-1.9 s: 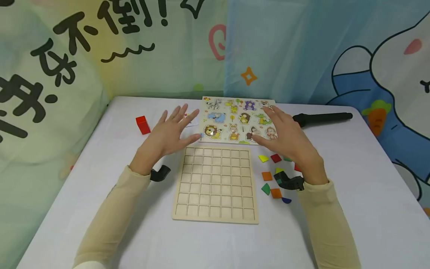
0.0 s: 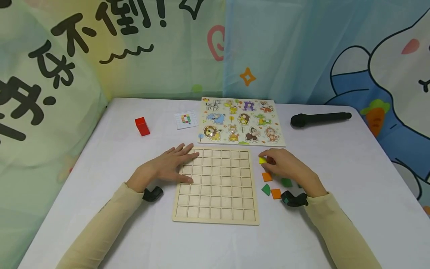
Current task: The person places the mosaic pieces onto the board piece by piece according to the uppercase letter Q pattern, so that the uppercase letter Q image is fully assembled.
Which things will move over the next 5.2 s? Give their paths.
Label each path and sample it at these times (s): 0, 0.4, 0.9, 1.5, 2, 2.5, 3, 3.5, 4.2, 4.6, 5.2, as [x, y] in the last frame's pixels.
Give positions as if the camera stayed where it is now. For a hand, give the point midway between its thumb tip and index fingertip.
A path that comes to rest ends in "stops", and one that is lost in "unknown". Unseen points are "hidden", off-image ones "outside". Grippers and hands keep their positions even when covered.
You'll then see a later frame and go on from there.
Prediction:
yellow quarter-circle tile: [262, 161] [263, 159] [255, 156] [237, 157] [227, 161] stops
right hand: [265, 161] [265, 160] [258, 156] [240, 157] [230, 162] [228, 162] [228, 162] [230, 163] [230, 163] [229, 162] [241, 156]

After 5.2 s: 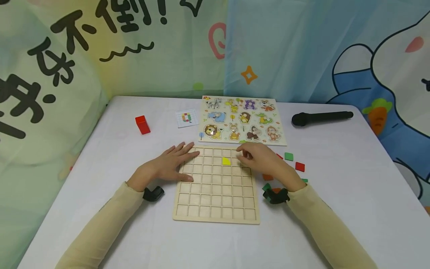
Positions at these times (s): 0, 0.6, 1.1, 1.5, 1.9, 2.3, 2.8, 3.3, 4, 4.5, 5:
red square tile: [280, 156] [277, 159] [278, 158] [278, 158] [270, 156] [261, 153] [247, 152] [234, 153] [219, 160] stops
right hand: [242, 155] [276, 159] [282, 161] [282, 160] [275, 158] [265, 156] [252, 154] [240, 155] [225, 160] stops

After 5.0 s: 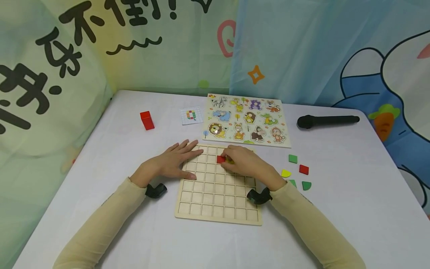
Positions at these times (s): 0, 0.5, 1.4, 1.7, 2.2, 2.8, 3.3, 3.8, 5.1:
right hand: [226, 161] [227, 161] [227, 160] [232, 161] [255, 159] [288, 171] [286, 174] stops

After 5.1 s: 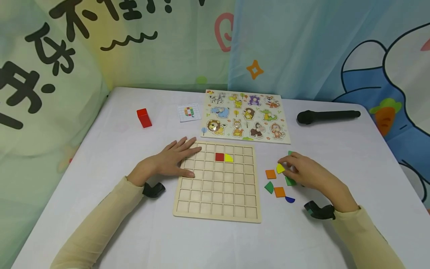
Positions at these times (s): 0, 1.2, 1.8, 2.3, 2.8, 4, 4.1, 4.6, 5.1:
yellow quarter-circle tile: [280, 168] [277, 163] [263, 157] [252, 155] [240, 156] [218, 158] [216, 158] [211, 157] [210, 157]
right hand: [284, 168] [282, 164] [269, 158] [258, 157] [246, 158] [225, 159] [224, 159] [219, 158] [218, 160]

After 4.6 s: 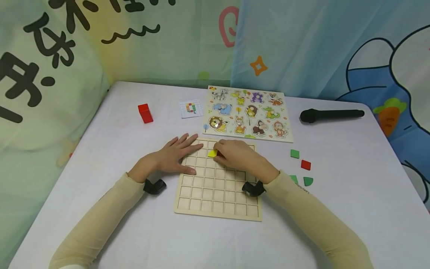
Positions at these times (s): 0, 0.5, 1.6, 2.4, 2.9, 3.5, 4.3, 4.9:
orange square tile: [272, 173] [272, 173] [272, 173] [272, 173] [272, 173] [272, 173] [272, 171] [265, 166]
right hand: [221, 155] [220, 157] [221, 157] [223, 159] [244, 161] [280, 173] [279, 173] [272, 168]

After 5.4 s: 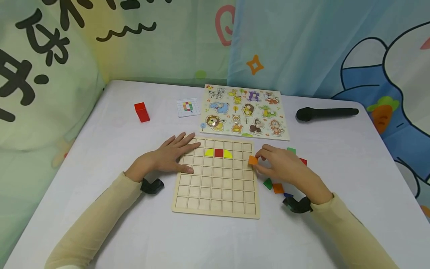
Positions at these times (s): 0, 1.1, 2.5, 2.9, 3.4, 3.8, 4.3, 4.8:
orange square tile: [253, 161] [223, 158] [207, 160] stops
right hand: [260, 163] [230, 160] [218, 163] [218, 163] [219, 162] [218, 161] [221, 162] [238, 161]

